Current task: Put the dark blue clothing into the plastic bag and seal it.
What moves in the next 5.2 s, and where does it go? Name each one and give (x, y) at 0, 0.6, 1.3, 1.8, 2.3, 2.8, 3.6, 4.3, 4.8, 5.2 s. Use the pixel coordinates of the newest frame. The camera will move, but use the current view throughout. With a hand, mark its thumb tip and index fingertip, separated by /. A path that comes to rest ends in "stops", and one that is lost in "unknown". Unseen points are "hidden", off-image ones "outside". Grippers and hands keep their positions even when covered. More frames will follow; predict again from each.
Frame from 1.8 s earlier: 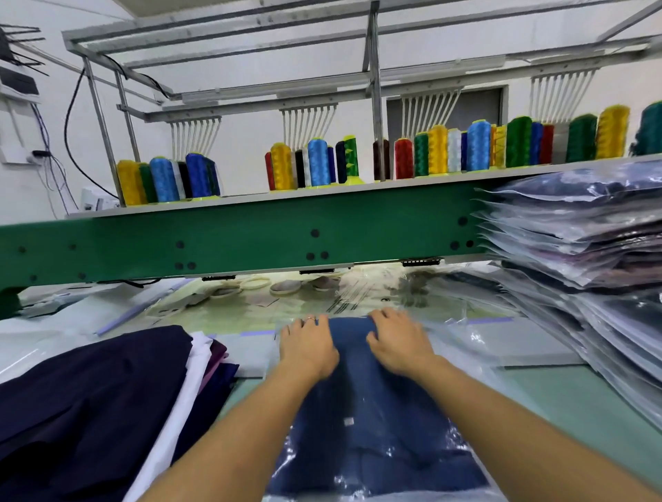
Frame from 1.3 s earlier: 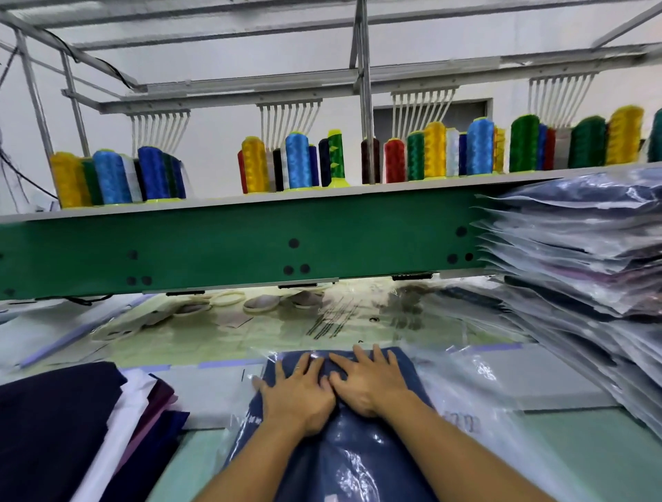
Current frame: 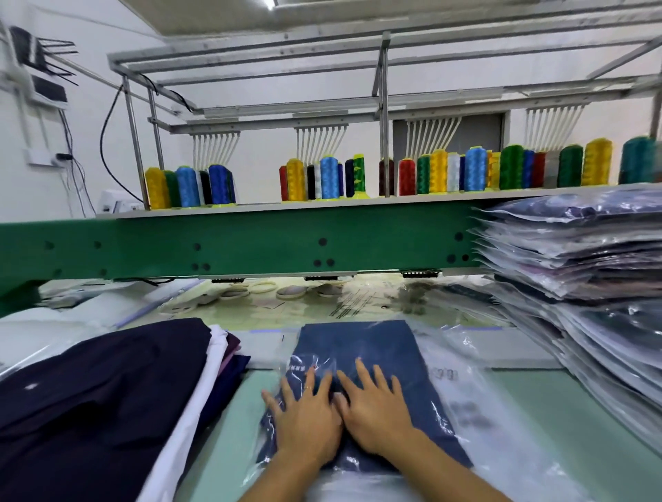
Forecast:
dark blue garment in clear zip bag: (360, 391) (361, 398) (386, 398) (393, 392) (393, 396) (396, 399) (394, 398) (370, 387) (360, 386) (354, 383)
left hand: (330, 394)/(326, 365) (309, 405)/(285, 386) (330, 413)/(339, 428) (313, 416)/(326, 430) (326, 404)/(327, 417) (337, 401)/(317, 415) (311, 387)/(292, 403) (335, 373)/(332, 438) (333, 396)/(335, 413) (309, 389)/(314, 401)
right hand: (337, 393)/(340, 369) (399, 406)/(414, 381) (371, 421)/(384, 386) (349, 424)/(348, 400) (347, 435)/(338, 427) (342, 409)/(348, 415) (349, 401)/(358, 410) (366, 399)/(371, 402) (360, 402)/(367, 404) (366, 397)/(372, 401)

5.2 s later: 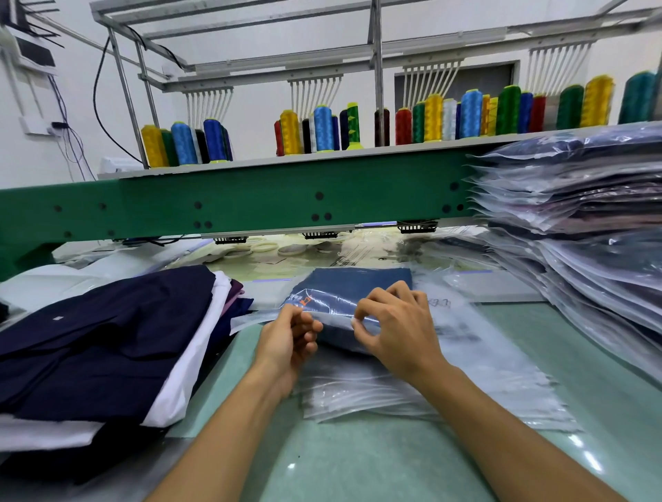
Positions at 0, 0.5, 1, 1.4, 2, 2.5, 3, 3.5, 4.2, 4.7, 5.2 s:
dark blue garment in clear zip bag: (344, 305) (337, 305) (330, 306) (337, 300) (351, 247) (392, 216) (420, 263) (572, 217) outside outside outside
left hand: (304, 313)/(308, 320) (338, 325)/(344, 339) (311, 322)/(311, 329) (319, 313)/(293, 307) (321, 228)/(332, 202) (369, 178)/(392, 152) (342, 239)/(347, 227) (452, 209)/(453, 191) (631, 260)/(602, 247) outside outside
right hand: (355, 316)/(360, 320) (355, 325)/(362, 327) (380, 324)/(386, 324) (367, 324)/(373, 329) (419, 275)/(420, 284) (417, 258)/(418, 291) (487, 257)/(490, 242) (640, 179)/outside outside outside outside

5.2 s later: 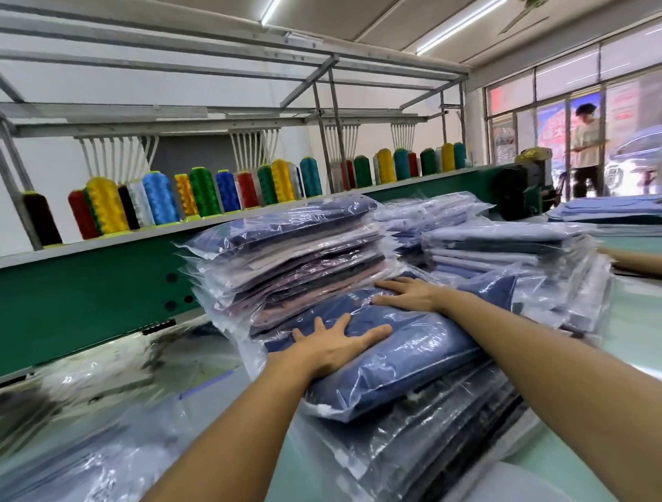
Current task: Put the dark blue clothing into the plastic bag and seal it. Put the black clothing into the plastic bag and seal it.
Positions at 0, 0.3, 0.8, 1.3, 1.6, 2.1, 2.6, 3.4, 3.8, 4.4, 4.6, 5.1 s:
dark blue garment in clear zip bag: (393, 342) (397, 340) (387, 352) outside stops
clear plastic zip bag: (103, 466) (103, 466) (103, 466) (103, 466) (103, 466) (103, 466) outside outside outside outside outside outside
left hand: (392, 333)/(355, 311) (391, 339)/(350, 317) (352, 322)/(324, 312) (208, 355)/(207, 344) outside outside outside outside outside outside outside outside
right hand: (369, 301)/(372, 282) (371, 309)/(374, 286) (368, 293)/(367, 290) (235, 335)/(230, 344) (62, 458)/(48, 473) outside outside outside outside outside outside (122, 493)/(138, 482)

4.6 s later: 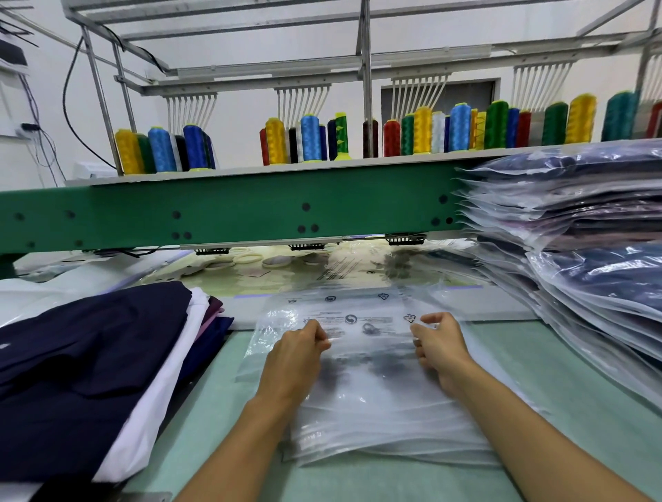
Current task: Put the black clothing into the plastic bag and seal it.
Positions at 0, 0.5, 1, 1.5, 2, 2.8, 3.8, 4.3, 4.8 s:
black folded garment: (78, 373) (78, 373) (78, 373) (78, 373) (78, 373) (78, 373) (30, 374) (76, 373) (73, 375)
clear plastic zip bag: (362, 350) (363, 350) (367, 349) (360, 349) (356, 353) (348, 348) stops
left hand: (322, 337)/(321, 340) (258, 349)/(274, 339) (305, 349)/(297, 353) (308, 340)/(301, 342) (274, 335)/(304, 313) (336, 357)/(315, 367) (77, 320)/(72, 322) outside (2, 357)/outside
right hand: (417, 328)/(422, 322) (438, 318)/(447, 317) (437, 322)/(439, 321) (402, 318)/(410, 318) (426, 347)/(389, 302) (391, 351)/(399, 358) (128, 314)/(135, 334) (143, 334)/(147, 320) (134, 338)/(128, 307)

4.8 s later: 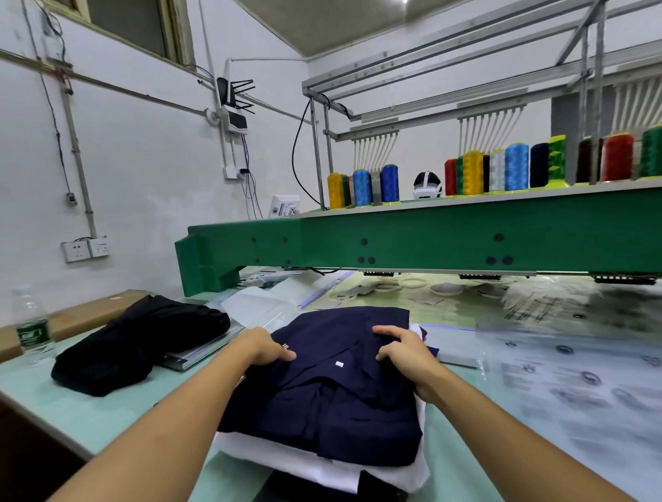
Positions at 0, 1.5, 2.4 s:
black folded garment: (331, 378) (598, 387) outside
clear plastic zip bag: (584, 398) (584, 398) (586, 370)
left hand: (293, 355)/(266, 350) (510, 361)/(504, 341) (563, 386)/(569, 389)
right hand: (381, 358)/(370, 330) (577, 331)/(564, 307) outside

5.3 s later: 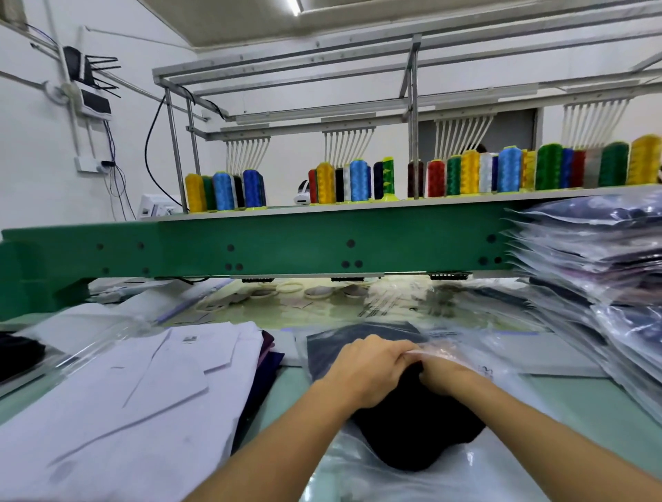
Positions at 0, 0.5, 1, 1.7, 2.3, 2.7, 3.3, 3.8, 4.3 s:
black folded garment: (398, 398) (390, 393) (379, 386) (391, 387) (398, 400) (399, 402) (389, 399) (402, 404) (398, 397)
clear plastic zip bag: (388, 362) (389, 373) (382, 384) (393, 390) (401, 404) (402, 408) (389, 396) (403, 401) (398, 400)
left hand: (414, 350)/(420, 344) (423, 373)/(424, 370) (404, 448)/(386, 416) (345, 436)/(336, 427) (330, 464)/(312, 456) (310, 425)/(310, 436) (380, 339)/(377, 320) (366, 347)/(337, 334) (373, 385)/(353, 355)

